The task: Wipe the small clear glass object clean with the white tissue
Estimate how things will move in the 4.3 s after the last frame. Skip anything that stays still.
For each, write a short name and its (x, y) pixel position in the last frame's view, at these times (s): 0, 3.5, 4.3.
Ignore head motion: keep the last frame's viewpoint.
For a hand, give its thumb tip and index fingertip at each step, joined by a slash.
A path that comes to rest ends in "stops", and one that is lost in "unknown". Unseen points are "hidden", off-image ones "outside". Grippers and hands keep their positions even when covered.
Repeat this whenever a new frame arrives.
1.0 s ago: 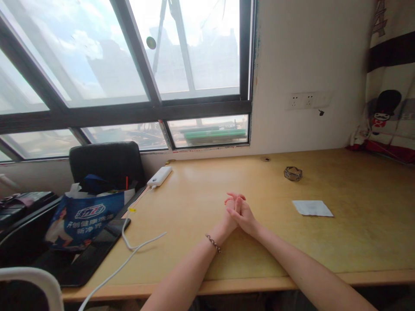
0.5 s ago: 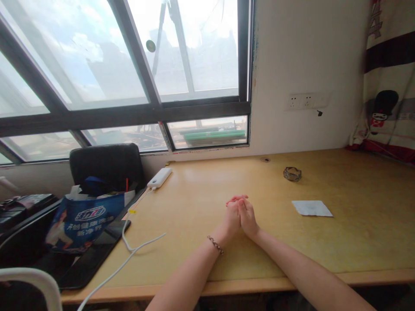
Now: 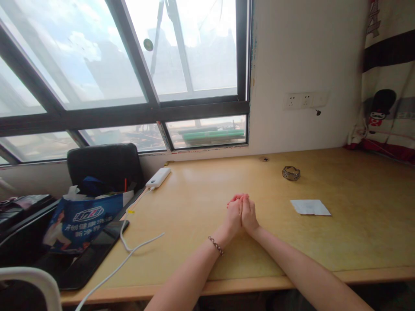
small clear glass ashtray: (291, 174) (186, 178) (191, 180)
white tissue: (310, 207) (225, 199) (226, 200)
left hand: (244, 200)/(248, 204) (189, 182)/(190, 180) (193, 184)/(194, 182)
right hand: (246, 195)/(233, 200) (231, 209)/(225, 207) (232, 209)/(226, 208)

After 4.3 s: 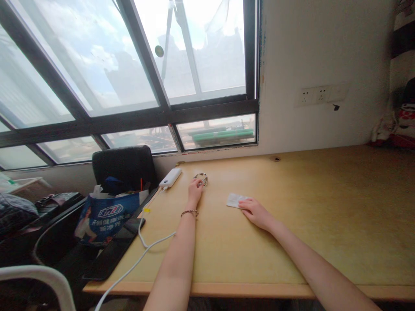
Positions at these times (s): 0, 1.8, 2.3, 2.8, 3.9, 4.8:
white tissue: (237, 201) (194, 206) stops
left hand: (203, 184)/(204, 182) (225, 202)/(212, 205) (234, 198)/(228, 194) (252, 196)/(260, 202) (254, 196)/(255, 207) (253, 197)/(258, 203)
right hand: (243, 211)/(237, 209) (249, 207)/(246, 209) (249, 203)/(248, 206) (253, 195)/(246, 209) (252, 196)/(251, 208) (251, 197)/(249, 207)

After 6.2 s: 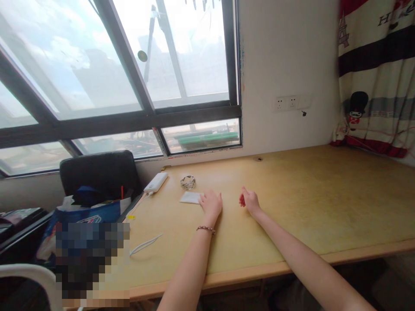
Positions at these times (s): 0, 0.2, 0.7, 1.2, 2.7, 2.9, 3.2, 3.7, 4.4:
small clear glass ashtray: (188, 182) (188, 182) (188, 182) (188, 182) (188, 182) (188, 182) (192, 181) (242, 184) (238, 190)
white tissue: (191, 198) (239, 193) (230, 189) (233, 188) hidden (240, 196) (241, 195) stops
left hand: (220, 194)/(212, 191) (240, 202)/(240, 194) (232, 196)/(233, 198) (225, 187)/(227, 185) (197, 187)/(191, 181) (195, 185)/(193, 182) (197, 185)/(197, 183) (240, 197)/(240, 195) (239, 194)/(238, 196)
right hand: (243, 186)/(240, 199) (245, 186)/(242, 197) (247, 185)/(245, 193) (241, 187)/(239, 186) unknown

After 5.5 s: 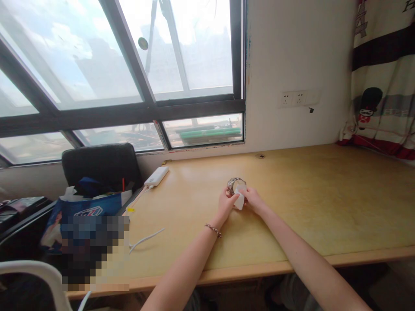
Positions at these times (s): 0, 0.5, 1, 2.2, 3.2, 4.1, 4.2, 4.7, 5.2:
left hand: (240, 194)/(236, 190) (239, 194)/(237, 196) (244, 195)/(243, 188) (235, 188)/(243, 190) (242, 193)/(245, 195) (230, 187)/(241, 193) (228, 186)/(240, 194) (231, 187)/(241, 189) (238, 189)/(242, 187)

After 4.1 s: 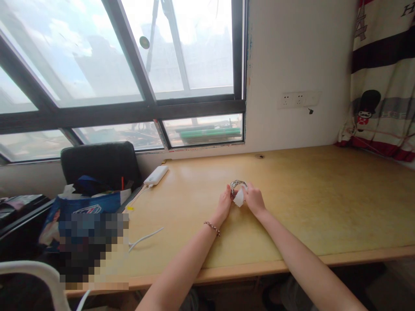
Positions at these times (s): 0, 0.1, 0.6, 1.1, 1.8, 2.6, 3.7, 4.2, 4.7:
white tissue: (239, 198) (238, 197) (241, 195) (243, 196) (241, 195) (245, 203) (234, 190) (228, 188) (223, 186)
left hand: (229, 186)/(241, 193) (228, 186)/(240, 193) (230, 186)/(241, 189) (237, 189)/(242, 187) (238, 190)/(242, 190) (229, 186)/(238, 198) (238, 192)/(240, 193) (227, 192)/(230, 191) (225, 187)/(227, 186)
right hand: (243, 187)/(244, 188) (244, 187)/(244, 187) (246, 184)/(244, 195) (243, 187)/(244, 197) (245, 185)/(243, 198) (241, 191)/(244, 196) (238, 190)/(238, 181) (241, 185)/(238, 187) (250, 183)/(249, 184)

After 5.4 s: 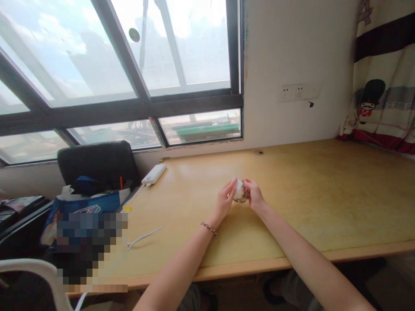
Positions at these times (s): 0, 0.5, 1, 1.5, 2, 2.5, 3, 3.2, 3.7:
small clear glass ashtray: (241, 191) (238, 190) (246, 179) (246, 180) (243, 184) (241, 188) (237, 186) (234, 185) (232, 183)
white tissue: (238, 187) (232, 187) (239, 188) (241, 183) (240, 186) (238, 186) (232, 190) (228, 189) (224, 188)
left hand: (236, 189)/(239, 180) (232, 185)/(236, 182) (238, 193)/(241, 183) (240, 196)/(247, 185) (243, 198)/(250, 189) (240, 194)/(245, 183) (232, 187)/(236, 190) (227, 182)/(233, 184) (223, 182)/(228, 179)
right hand: (243, 182)/(244, 182) (243, 182)/(245, 182) (255, 175)/(255, 177) (254, 175)/(255, 178) (249, 179)/(251, 182) (244, 182)/(244, 184) (241, 184)/(243, 183) (231, 194)/(231, 187) (234, 186)/(235, 174)

